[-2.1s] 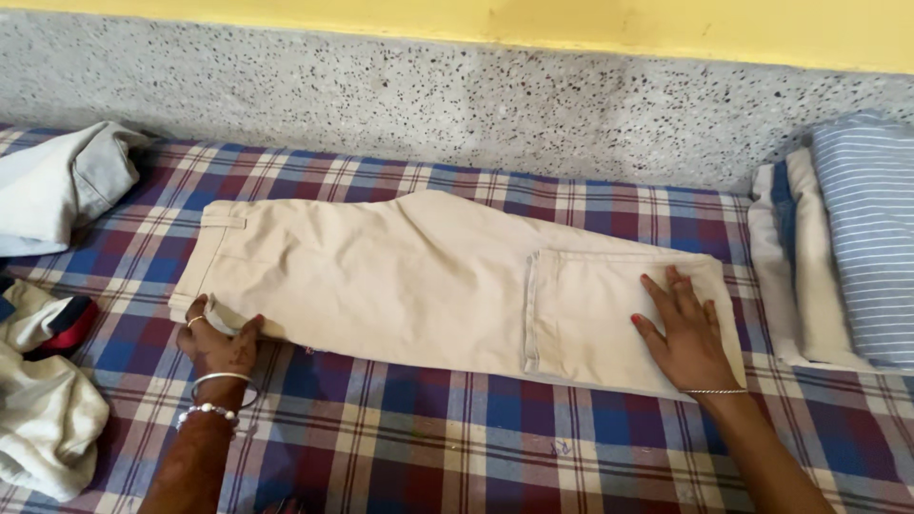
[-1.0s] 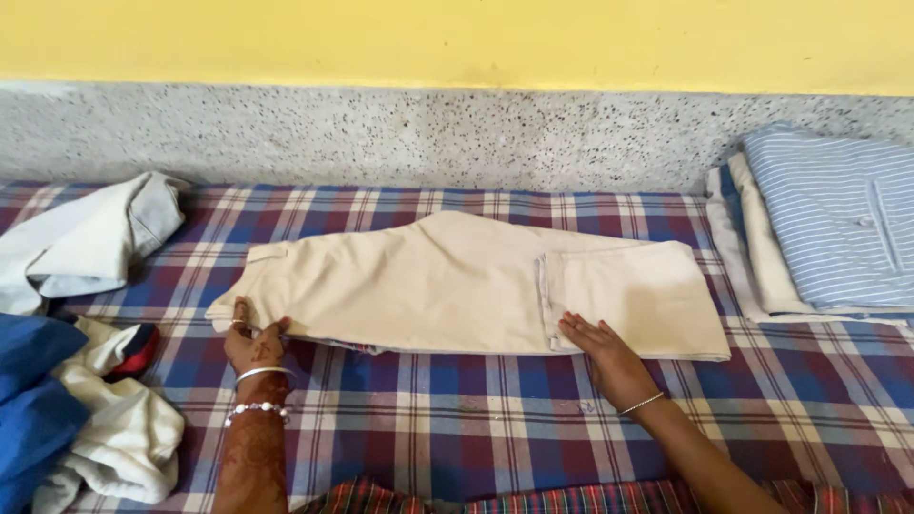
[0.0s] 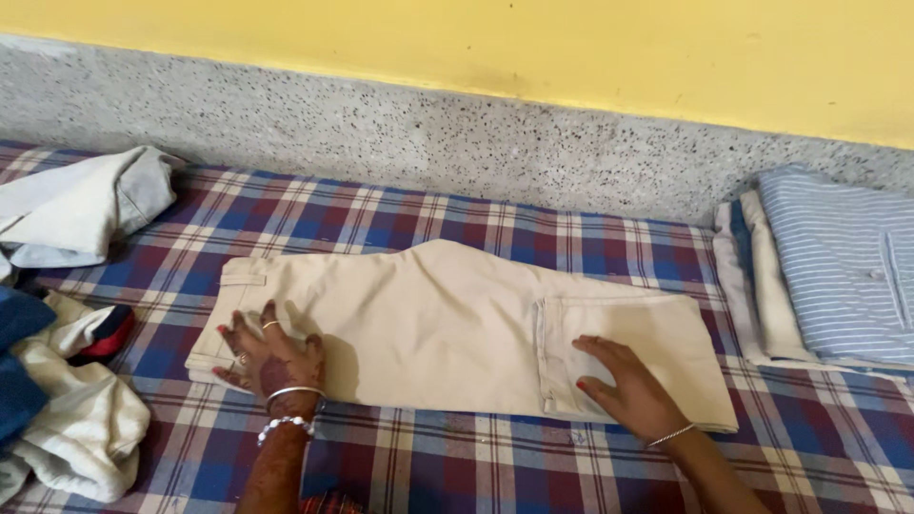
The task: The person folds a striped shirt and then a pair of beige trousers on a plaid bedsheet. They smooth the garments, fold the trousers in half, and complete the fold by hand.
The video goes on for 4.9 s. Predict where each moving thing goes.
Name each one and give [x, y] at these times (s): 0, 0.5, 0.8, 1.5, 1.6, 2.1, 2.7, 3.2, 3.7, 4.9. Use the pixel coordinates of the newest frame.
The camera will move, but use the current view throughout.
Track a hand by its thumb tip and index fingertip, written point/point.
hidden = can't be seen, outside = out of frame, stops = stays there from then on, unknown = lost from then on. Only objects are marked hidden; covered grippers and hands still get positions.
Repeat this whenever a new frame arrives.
left hand: [318, 339]/[271, 305] [420, 325]/[398, 302] [484, 324]/[465, 311] [553, 323]/[542, 311] [551, 319]/[547, 305] [569, 326]/[559, 286] [569, 335]/[553, 292] [569, 337]/[553, 293] [569, 338]/[552, 295] [622, 330]/[625, 294]
right hand: [580, 384]/[575, 346] [654, 351]/[657, 315] [678, 344]/[687, 311] [677, 339]/[704, 303] [682, 335]/[707, 302] [640, 335]/[658, 298] [643, 336]/[681, 299] [647, 362]/[689, 324] [658, 355]/[700, 317] [632, 339]/[616, 303]

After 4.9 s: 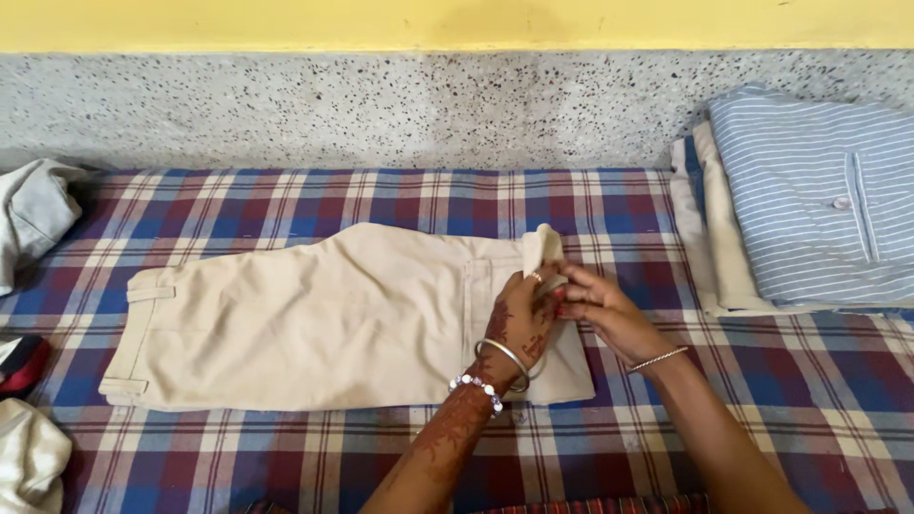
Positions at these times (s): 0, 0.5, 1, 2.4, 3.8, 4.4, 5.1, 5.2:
beige trousers: [364, 321] [346, 315] [307, 320] stops
left hand: [551, 296]/[553, 256] [461, 289]/[471, 253] [385, 293]/[377, 251] [370, 321]/[349, 273] [371, 320]/[347, 274] [373, 321]/[352, 276] stops
right hand: [567, 303]/[552, 264] [569, 299]/[552, 279] [562, 317]/[547, 297] [363, 308]/[376, 263] [423, 269]/[467, 230] [429, 285]/[467, 242] [440, 330]/[471, 280] [441, 341]/[472, 290]

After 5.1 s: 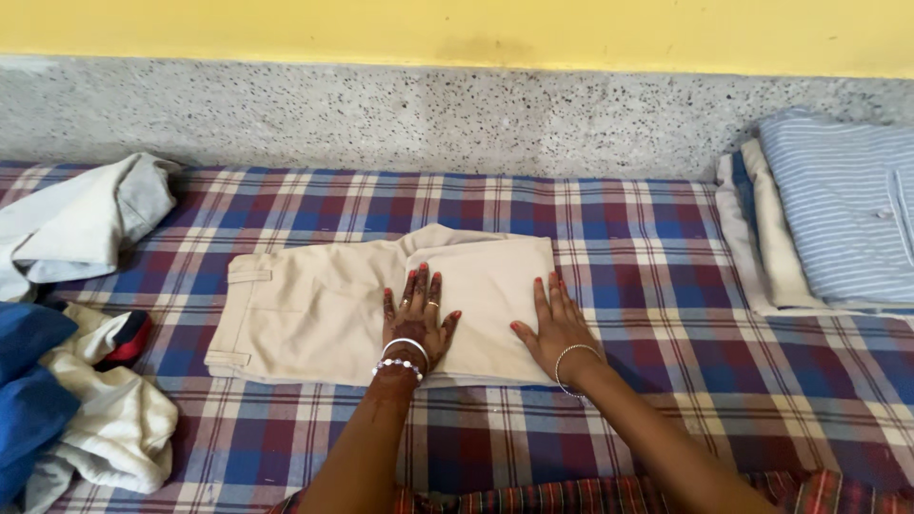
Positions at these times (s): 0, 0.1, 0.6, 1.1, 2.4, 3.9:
beige trousers: [390, 310] [390, 310] [390, 310] [390, 310] [417, 312] [468, 309]
left hand: [456, 312]/[436, 271] [457, 312]/[436, 271] [443, 319]/[425, 279] [316, 319]/[295, 289] [342, 278]/[304, 255] [540, 340]/[542, 319]
right hand: [514, 322]/[541, 278] [517, 332]/[542, 287] [526, 355]/[549, 306] [547, 340]/[559, 297] [557, 318]/[567, 276] [556, 321]/[558, 286]

